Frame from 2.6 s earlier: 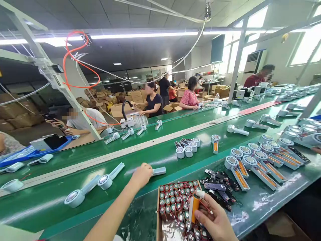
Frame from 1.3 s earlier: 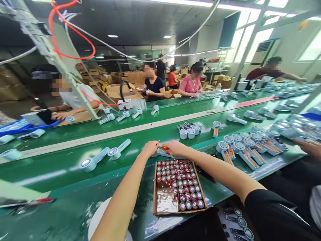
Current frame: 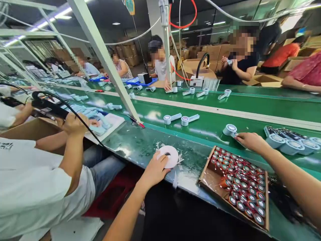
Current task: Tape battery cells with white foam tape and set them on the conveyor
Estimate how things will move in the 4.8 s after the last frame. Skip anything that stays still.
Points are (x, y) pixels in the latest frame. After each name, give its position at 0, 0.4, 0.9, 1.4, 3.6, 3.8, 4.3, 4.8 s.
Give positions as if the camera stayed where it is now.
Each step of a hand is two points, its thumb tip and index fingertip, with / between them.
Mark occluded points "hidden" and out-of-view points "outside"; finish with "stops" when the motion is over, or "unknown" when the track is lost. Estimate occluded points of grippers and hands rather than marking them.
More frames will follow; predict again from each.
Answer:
white foam tape roll: (168, 157) (190, 152) (177, 151) (180, 157) (162, 158) (174, 151) (198, 139) (198, 139)
light blue fan housing: (234, 133) (256, 136) stops
light blue fan housing: (190, 120) (190, 120) (190, 120) (190, 120) (190, 120) (190, 120) (215, 118) (228, 138)
orange battery cell: hidden hidden hidden hidden hidden (264, 176) (250, 169) (259, 179)
left hand: (169, 169)/(170, 159) (184, 165)/(188, 156) (182, 167)/(175, 154) (181, 173)/(177, 159) (170, 169)/(171, 163) (172, 162)/(173, 154) (218, 120)/(213, 119) (220, 134)/(222, 135)
right hand: (236, 135)/(238, 139) (206, 183)/(202, 177) (228, 178)/(227, 176) (226, 178)/(226, 177) unknown

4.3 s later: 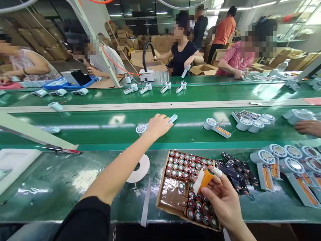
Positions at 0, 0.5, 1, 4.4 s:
white foam tape roll: (137, 168) (137, 168) hidden (144, 224)
light blue fan housing: (169, 121) (183, 140) (183, 135) (223, 128)
orange battery cell: (204, 180) (216, 181) (209, 142) hidden
left hand: (170, 126)/(166, 125) (176, 139)/(179, 139) (178, 138)/(179, 135) outside/(146, 236)
right hand: (202, 189)/(207, 171) (208, 197)/(215, 173) (208, 153)/(210, 136) unknown

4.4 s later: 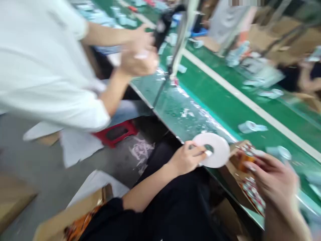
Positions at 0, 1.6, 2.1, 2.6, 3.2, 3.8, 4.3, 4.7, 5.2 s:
white foam tape roll: (211, 149) (191, 119) stops
light blue fan housing: (252, 127) (300, 132) (260, 125) (260, 128) (260, 132) (267, 141) (265, 144) (284, 147) (289, 143)
orange battery cell: hidden (303, 172) (296, 160) (288, 160) (278, 137) (271, 143) (277, 147) (283, 150) (317, 152)
left hand: (199, 157)/(208, 155) (267, 127)/(266, 122) (242, 118)/(244, 120) unknown

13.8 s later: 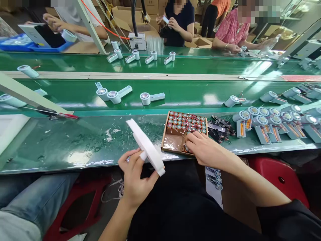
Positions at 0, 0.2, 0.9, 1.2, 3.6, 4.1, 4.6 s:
white foam tape roll: (146, 146) (156, 152) (156, 148) (157, 147) hidden (122, 161) (122, 161)
light blue fan housing: (151, 98) (151, 98) (151, 98) (151, 98) hidden hidden (199, 90)
right hand: (196, 149)/(191, 151) (195, 145)/(193, 148) (186, 124)/(184, 115) (194, 134)/(191, 126) unknown

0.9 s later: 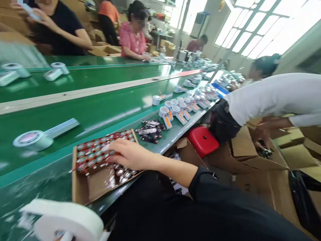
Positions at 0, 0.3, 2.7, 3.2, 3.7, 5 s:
white foam tape roll: (79, 221) (83, 216) hidden outside stops
light blue fan housing: (45, 135) (45, 135) hidden hidden (85, 110) (75, 109)
orange battery cell: hidden hidden hidden hidden (117, 94) (139, 103)
right hand: (110, 159)/(100, 152) (123, 167)/(115, 159) unknown

